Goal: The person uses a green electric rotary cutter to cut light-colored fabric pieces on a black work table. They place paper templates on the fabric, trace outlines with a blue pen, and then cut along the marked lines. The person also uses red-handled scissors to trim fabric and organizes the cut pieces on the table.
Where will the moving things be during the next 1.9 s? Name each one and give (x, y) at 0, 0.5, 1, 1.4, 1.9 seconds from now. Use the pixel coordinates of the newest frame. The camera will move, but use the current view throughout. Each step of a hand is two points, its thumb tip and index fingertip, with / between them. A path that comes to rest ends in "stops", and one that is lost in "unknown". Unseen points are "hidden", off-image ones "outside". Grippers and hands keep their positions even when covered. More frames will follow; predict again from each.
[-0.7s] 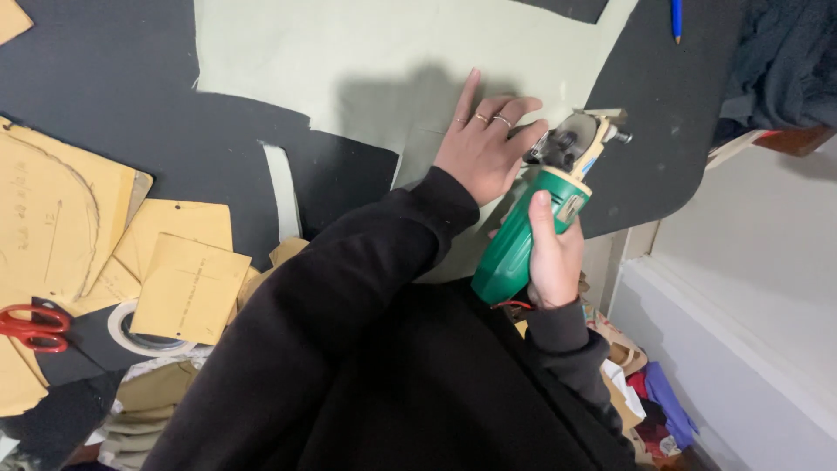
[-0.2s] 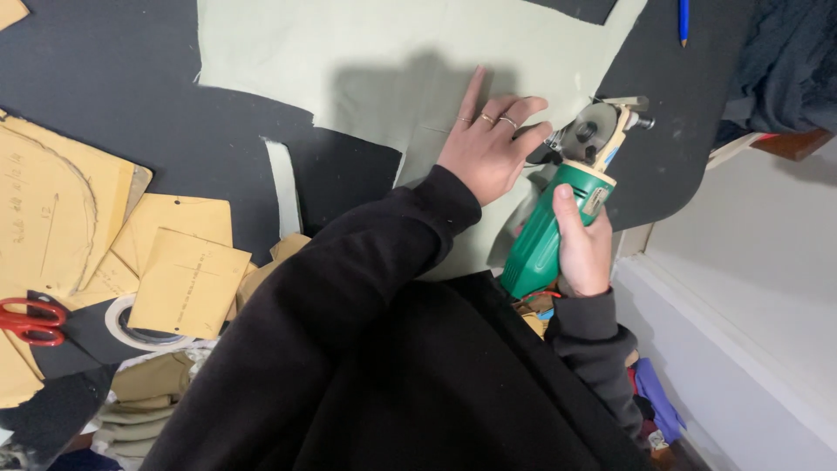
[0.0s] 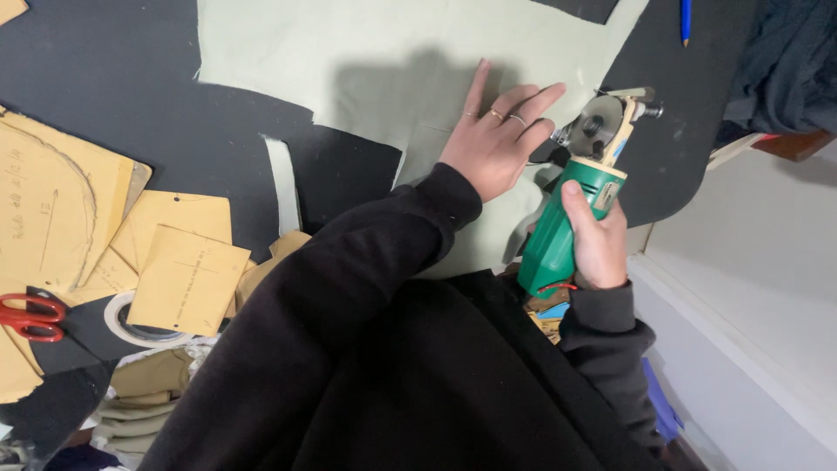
green electric rotary cutter: (583, 194) (589, 188) (598, 174) (601, 161) (630, 135)
left hand: (523, 141)/(538, 129) (527, 135)/(528, 132) (526, 126)/(528, 127) (526, 123)/(543, 105) (534, 122)/(552, 109)
right hand: (572, 184)/(571, 180) (573, 182)/(575, 178) (577, 173)/(581, 170) (580, 164)/(584, 157) (604, 141)/(609, 131)

